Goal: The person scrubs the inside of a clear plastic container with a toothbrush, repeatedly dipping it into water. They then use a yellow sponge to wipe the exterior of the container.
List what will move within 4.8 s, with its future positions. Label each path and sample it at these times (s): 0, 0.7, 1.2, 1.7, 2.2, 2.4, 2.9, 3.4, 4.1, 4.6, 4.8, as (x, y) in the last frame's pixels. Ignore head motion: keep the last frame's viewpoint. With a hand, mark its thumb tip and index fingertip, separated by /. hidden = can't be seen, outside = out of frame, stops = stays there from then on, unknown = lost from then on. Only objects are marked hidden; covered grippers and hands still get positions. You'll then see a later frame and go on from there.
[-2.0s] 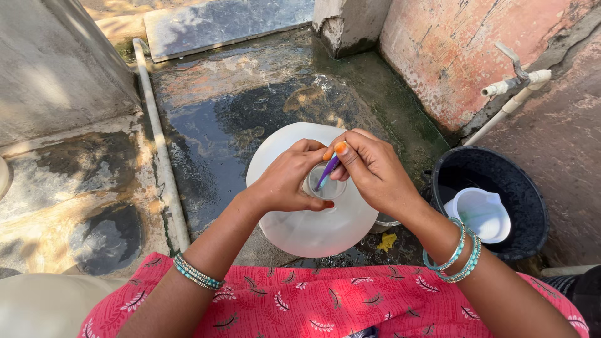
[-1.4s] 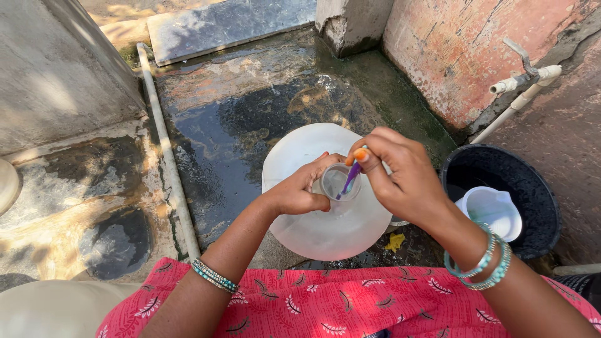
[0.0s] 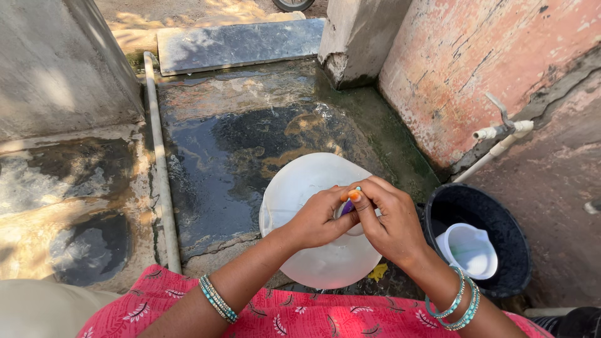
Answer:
purple toothbrush: (348, 206) (347, 197) (345, 199) (360, 218) (366, 221) (369, 219) (359, 214) (352, 210) (349, 203) (359, 204) (367, 197)
large translucent plastic water jug: (322, 222) (321, 231) (322, 229) (344, 239) (345, 243) (339, 230) (326, 229) (326, 228) (322, 219) stops
left hand: (363, 217)/(366, 200) (358, 205)/(364, 202) (354, 207)/(361, 199) (372, 230)/(372, 220) (381, 261)/(370, 211) (366, 228)/(355, 194) (352, 235)/(357, 197) (355, 242)/(363, 201) (356, 221)/(365, 192) (345, 181)/(349, 204) (345, 182)/(359, 199)
right hand: (354, 193)/(351, 195) (417, 170)/(418, 158) (355, 226)/(355, 192) (365, 219)/(362, 211) (375, 207)/(368, 206) (379, 211)/(371, 204) (371, 207)/(363, 200) (360, 193)/(355, 187) (352, 180)/(353, 185) (366, 185)/(368, 188) (379, 171)/(378, 176)

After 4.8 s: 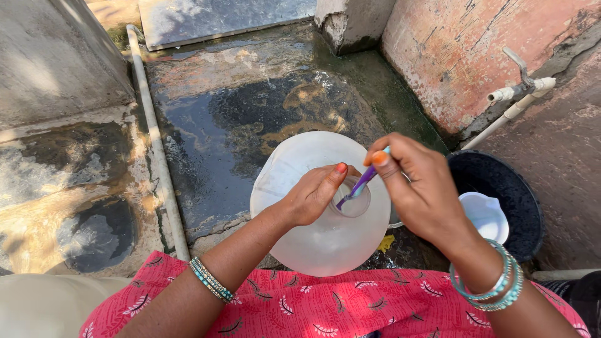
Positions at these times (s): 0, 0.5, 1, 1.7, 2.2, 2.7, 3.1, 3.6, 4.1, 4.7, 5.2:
purple toothbrush: (362, 183) (355, 194) (376, 196) (361, 220) (360, 183) (363, 195) (359, 191) (348, 186) (343, 205) (364, 187) (361, 188)
left hand: (339, 166)/(355, 182) (345, 167)/(355, 185) (348, 174)/(361, 192) (355, 189)/(368, 200) (345, 166)/(351, 191) (343, 168)/(356, 179) (364, 227)/(355, 174) (345, 217)/(357, 177) (341, 229)/(361, 191) (331, 210)/(362, 164) (329, 208)/(356, 160)
right hand: (375, 154)/(374, 160) (361, 166)/(364, 168) (393, 175)/(392, 178) (361, 211)/(362, 208) (394, 165)/(378, 168) (374, 165)/(367, 175) (367, 167)/(360, 173) (362, 166)/(353, 171) (354, 205)/(352, 195) (373, 159)/(370, 164) (364, 169)/(360, 168)

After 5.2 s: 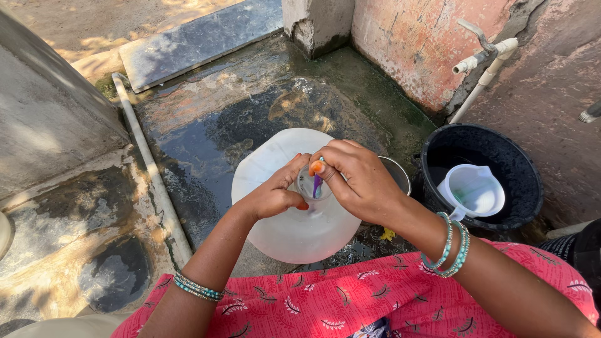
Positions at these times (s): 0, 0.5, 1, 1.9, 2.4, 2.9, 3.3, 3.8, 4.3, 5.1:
purple toothbrush: (316, 184) (321, 182) (326, 191) (318, 186) (318, 193) (320, 194) (322, 196) (324, 187) (327, 179) (333, 189)
large translucent plastic water jug: (297, 196) (294, 199) (293, 201) (291, 200) (291, 202) (297, 201) (295, 205) (305, 203) (303, 199) (312, 202)
left hand: (305, 208)/(322, 157) (303, 212)/(320, 175) (313, 214)/(323, 175) (315, 215)/(325, 180) (318, 218)/(327, 184) (327, 218)/(339, 165) (324, 229)/(341, 181) (332, 231)/(343, 200) (330, 217)/(340, 178) (327, 235)/(340, 209)
right hand: (315, 166)/(313, 165) (330, 168)/(330, 165) (348, 184)/(345, 177) (326, 167)/(323, 170) (319, 176)/(318, 175) (321, 172)/(322, 173) (324, 171)/(326, 175) (331, 213)/(325, 200) (336, 149)/(329, 163) (327, 208)/(318, 196)

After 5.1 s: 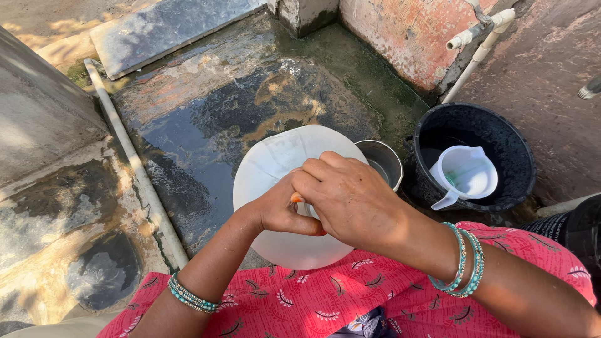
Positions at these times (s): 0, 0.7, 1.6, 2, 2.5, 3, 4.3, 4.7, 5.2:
purple toothbrush: (321, 185) (328, 201) (317, 195) (317, 194) (321, 203) hidden (310, 196) (311, 207) (309, 190)
left hand: (318, 230)/(331, 203) (321, 221)/(329, 190) (310, 218)/(318, 194) (322, 228)/(330, 188) (320, 226)/(324, 197) (325, 235)/(335, 204) (316, 230)/(326, 188) (319, 231)/(325, 201) (320, 229)/(330, 186)
right hand: (316, 203)/(306, 192) (351, 202)/(343, 193) (326, 189)/(324, 182) (325, 183)/(323, 177) (334, 200)/(340, 194) (315, 201)/(309, 196) (301, 185)/(304, 183) (308, 196)/(304, 191) (322, 217)/(314, 208)

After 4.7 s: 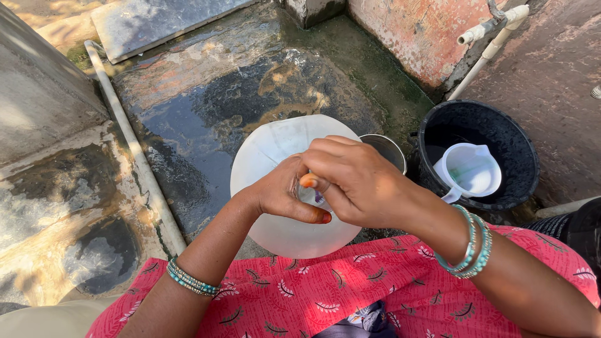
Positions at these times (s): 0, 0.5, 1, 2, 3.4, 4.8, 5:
purple toothbrush: (317, 195) (316, 177) (314, 162) (323, 161) (314, 166) (332, 176) (308, 175)
large translucent plastic water jug: (299, 187) (297, 185) (287, 177) (293, 178) (302, 184) (291, 181) (288, 181)
left hand: (323, 220)/(330, 190) (325, 218)/(336, 175) (319, 181)/(302, 143) (313, 197)/(308, 133) (306, 231)/(316, 159) (303, 219)/(312, 147) (306, 218)/(309, 146)
right hand: (315, 184)/(311, 178) (331, 205)/(323, 196) (325, 143)/(317, 146) (327, 139)/(325, 147) (313, 172)/(316, 167) (353, 149)/(353, 159) (303, 154)/(312, 157)

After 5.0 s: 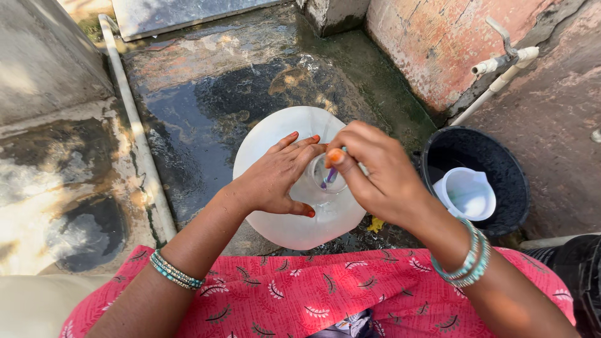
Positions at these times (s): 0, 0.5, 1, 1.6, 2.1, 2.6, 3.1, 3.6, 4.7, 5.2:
purple toothbrush: (332, 174) (353, 170) (347, 185) (363, 178) (377, 182) (381, 180) (344, 173) hidden (333, 184) (342, 172)
large translucent plastic water jug: (300, 178) (303, 180) (302, 184) (304, 184) (308, 182) (311, 183) (313, 183) stops
left hand: (312, 217)/(327, 147) (306, 216)/(326, 149) (307, 220)/(325, 153) (309, 219)/(329, 150) (315, 221)/(334, 152) (315, 224)/(337, 155) (315, 223)/(334, 155) (321, 230)/(337, 184) (322, 223)/(336, 174) (335, 216)/(336, 149)
right hand: (331, 152)/(337, 157) (370, 152)/(366, 160) (368, 177)/(369, 182) (391, 163)/(385, 172) (404, 171)/(399, 177) (405, 172)/(403, 176) (335, 161)/(337, 155) (330, 195)/(330, 190) (332, 180)/(333, 172) (335, 154)/(341, 155)

